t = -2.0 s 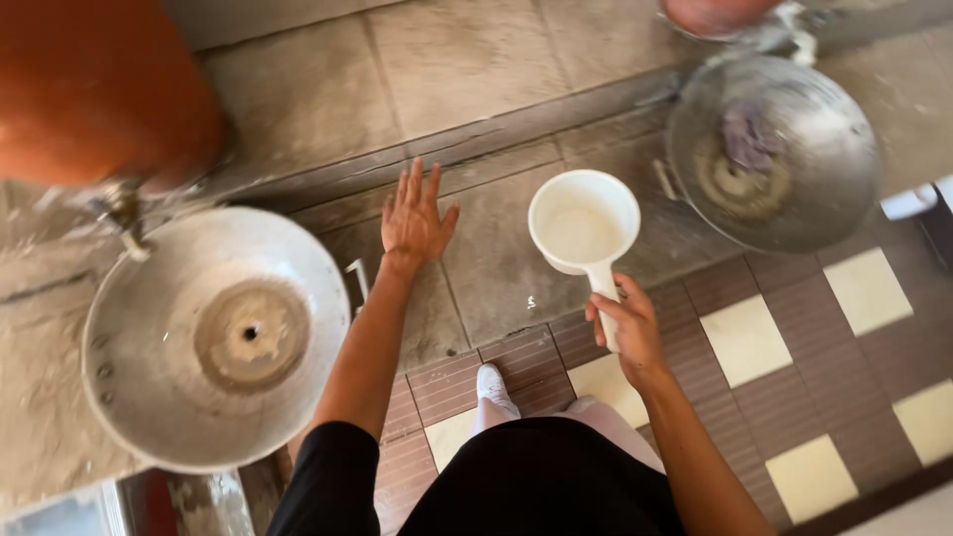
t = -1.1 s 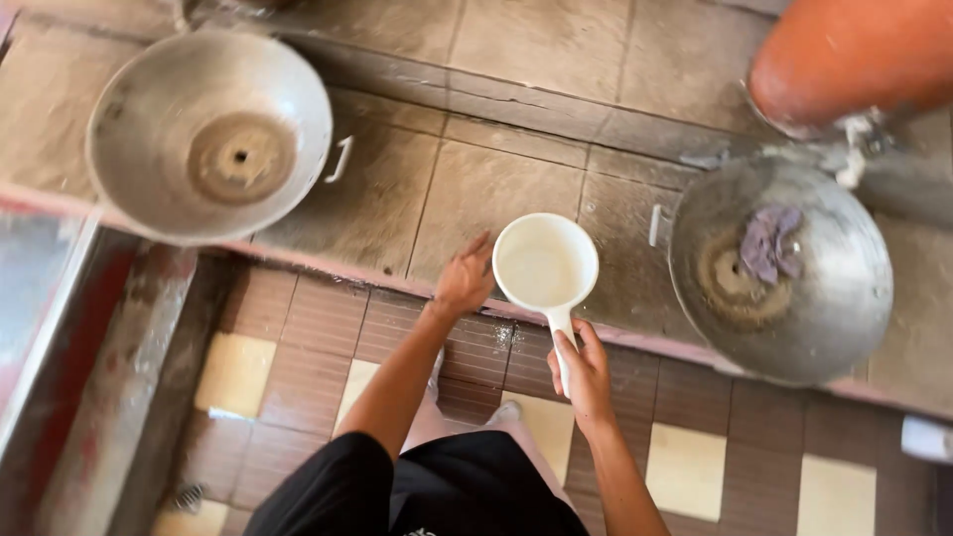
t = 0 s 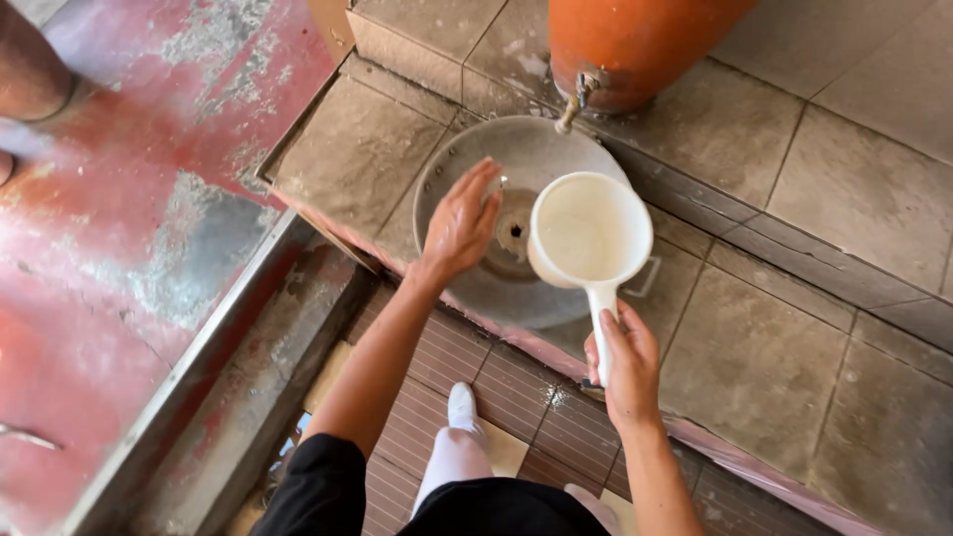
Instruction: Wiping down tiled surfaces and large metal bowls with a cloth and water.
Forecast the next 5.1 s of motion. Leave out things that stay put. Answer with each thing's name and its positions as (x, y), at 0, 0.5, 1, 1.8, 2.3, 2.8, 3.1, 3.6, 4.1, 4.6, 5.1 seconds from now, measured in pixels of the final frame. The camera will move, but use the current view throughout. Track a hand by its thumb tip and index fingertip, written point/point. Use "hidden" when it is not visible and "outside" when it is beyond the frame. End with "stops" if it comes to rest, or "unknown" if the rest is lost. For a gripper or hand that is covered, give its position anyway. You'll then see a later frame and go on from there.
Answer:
white plastic water dipper: (590, 232) (519, 177) (514, 188) (510, 216) (585, 222) (806, 390) outside outside outside outside outside
left hand: (497, 194)/(496, 167) (536, 95)/(543, 67) (420, 0)/outside outside (524, 125)/(532, 95) (595, 203)/(556, 167) (717, 345)/(710, 291) (766, 453)/(774, 408) (850, 436)/(856, 392) outside outside
right hand: (608, 311)/(596, 293) (532, 240)/(526, 232) (528, 250)/(528, 243) (522, 278)/(522, 276) (593, 298)/(583, 287) (796, 469)/(769, 442) outside outside outside outside outside

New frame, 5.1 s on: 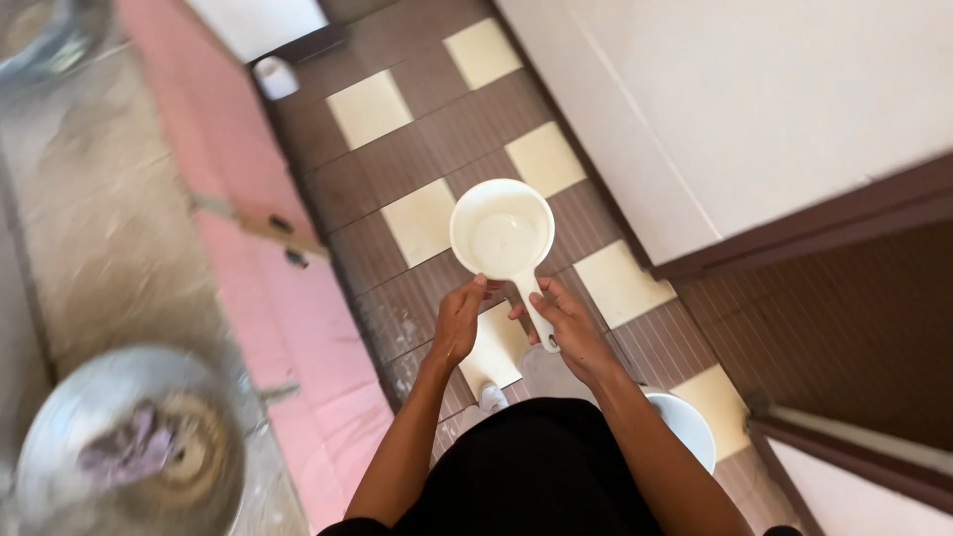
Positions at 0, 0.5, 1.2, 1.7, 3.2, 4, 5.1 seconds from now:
white plastic water dipper: (502, 232) (738, 242) outside outside outside outside outside
left hand: (481, 276)/(499, 285) (699, 269)/(695, 285) (919, 337)/(873, 363) outside outside outside outside
right hand: (535, 291)/(522, 286) (746, 297)/(726, 290) (947, 380)/(907, 377) outside outside outside outside

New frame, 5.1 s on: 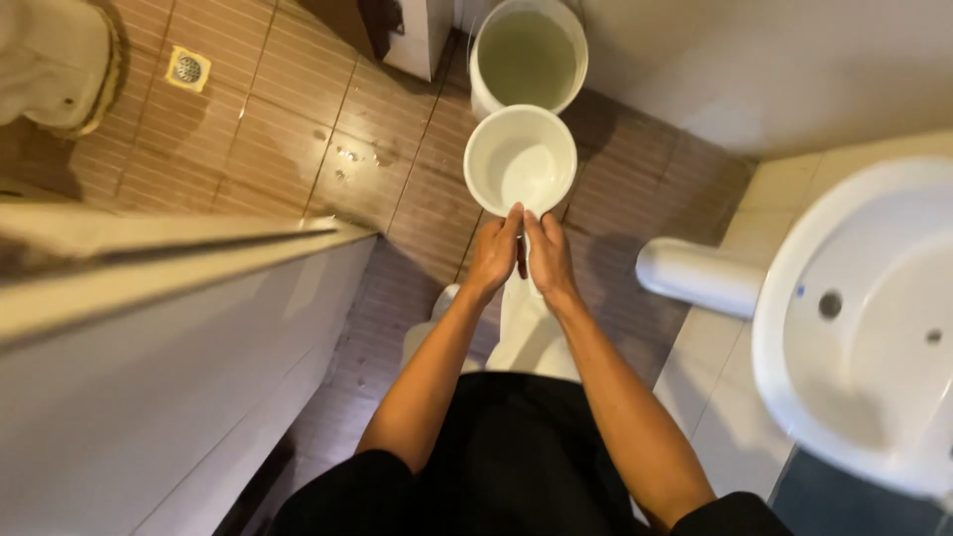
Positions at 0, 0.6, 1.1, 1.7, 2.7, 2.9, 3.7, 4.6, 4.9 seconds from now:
white plastic water dipper: (520, 164) (521, 57) (522, 59) (505, 40) (377, 440) (384, 522) outside outside outside
left hand: (517, 204)/(526, 247) (527, 87)/(524, 93) (507, 115)/(513, 130) (489, 110)/(504, 122) (415, 425)/(418, 402) (425, 520)/(429, 492) outside outside outside
right hand: (530, 212)/(520, 227) (529, 82)/(543, 84) (529, 97)/(535, 73) (526, 69)/(536, 83) (413, 459)/(425, 438) outside outside outside outside

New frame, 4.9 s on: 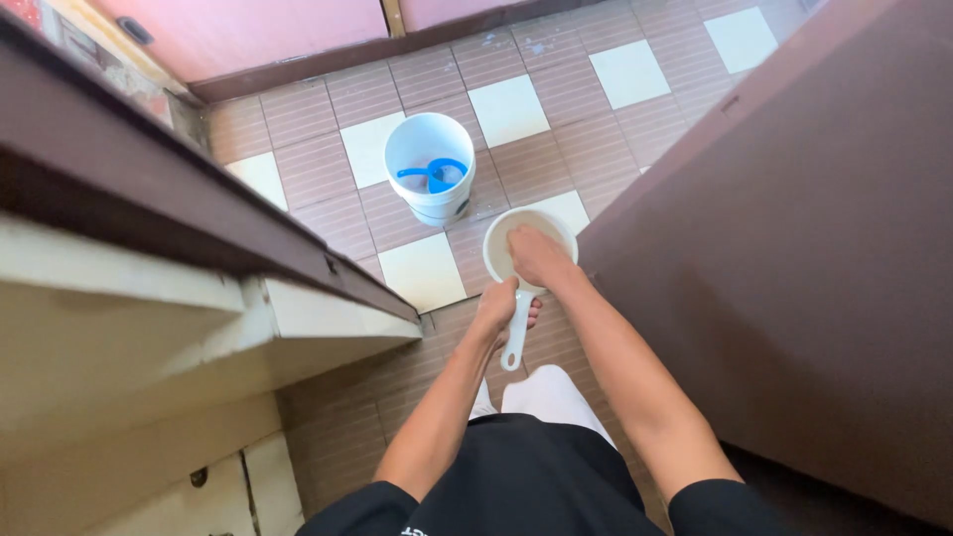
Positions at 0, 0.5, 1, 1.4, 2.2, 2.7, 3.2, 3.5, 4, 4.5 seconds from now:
white plastic water dipper: (530, 252) (489, 123) (511, 5) outside outside outside outside outside outside outside
left hand: (513, 279)/(530, 293) (486, 151)/(504, 160) (506, 31)/(527, 40) outside/(556, 2) outside outside outside outside outside outside
right hand: (512, 250)/(515, 251) (476, 107)/(484, 110) (553, 4)/(577, 12) outside outside outside outside outside outside outside

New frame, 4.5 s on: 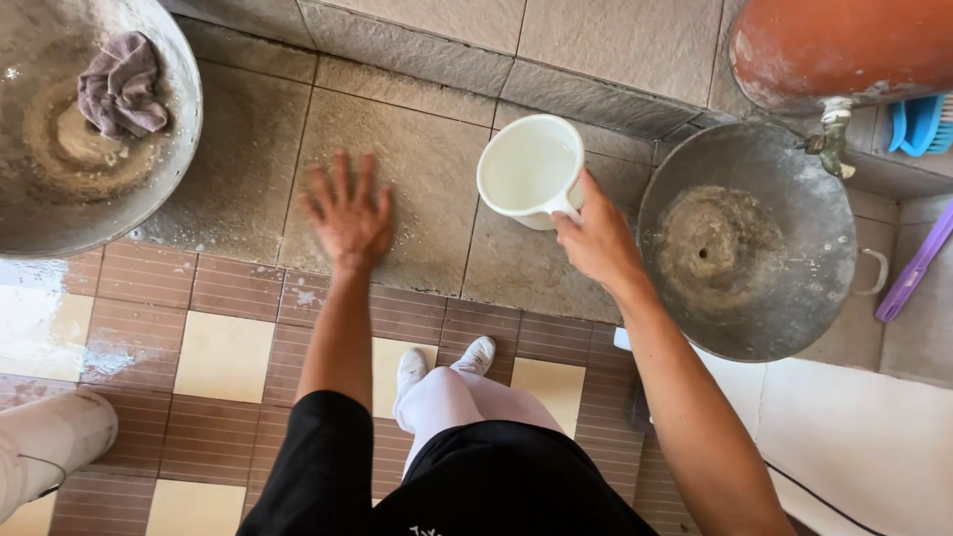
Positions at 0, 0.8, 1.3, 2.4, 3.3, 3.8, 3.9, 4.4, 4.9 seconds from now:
white plastic water dipper: (532, 171) outside outside (439, 146) (365, 163) (500, 221) (522, 233) (541, 223) (506, 219)
left hand: (391, 186)/(369, 149) (337, 181)/(310, 141) (370, 148)/(349, 112) (250, 203)/(211, 175) (278, 210)/(231, 176) (411, 245)/(417, 204) (413, 244)/(419, 203) (339, 192)/(314, 153) (417, 206)/(417, 181)
right hand: (553, 218)/(574, 162) outside outside (479, 136)/(487, 109) (407, 198)/(412, 139) (526, 280)/(565, 222) (546, 289)/(585, 237) (554, 293)/(594, 244) (525, 261)/(549, 215)

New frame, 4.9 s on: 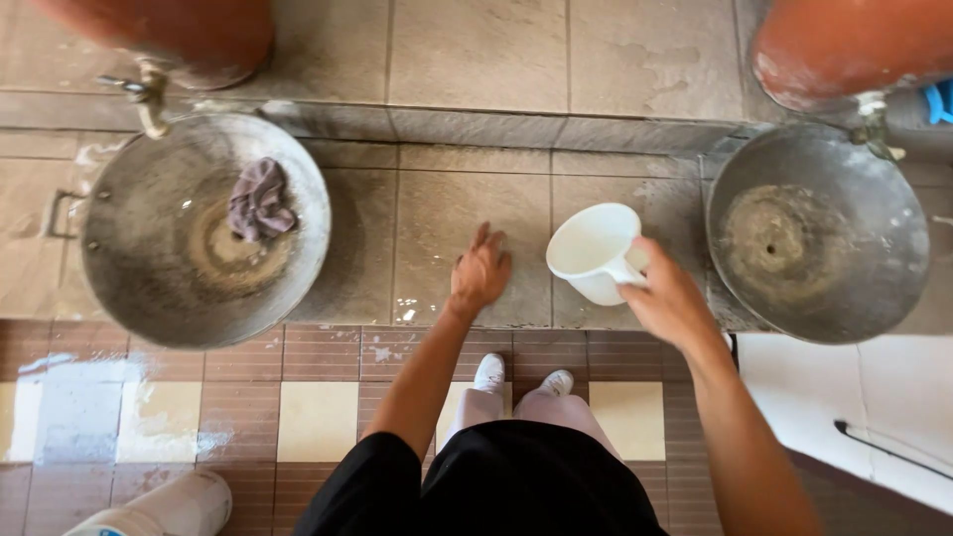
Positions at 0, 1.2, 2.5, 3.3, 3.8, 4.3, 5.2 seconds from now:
white plastic water dipper: (596, 252) (507, 202) (602, 218) (604, 242) (604, 256) (683, 231) (827, 218)
left hand: (507, 254)/(501, 233) (452, 212)/(455, 201) (542, 289)/(526, 253) unknown
right hand: (620, 285)/(634, 241) (512, 177)/(526, 176) (625, 293)/(640, 256) (639, 279)/(647, 292) (626, 274)/(631, 251) (697, 296)/(693, 286) (819, 276)/(847, 262)

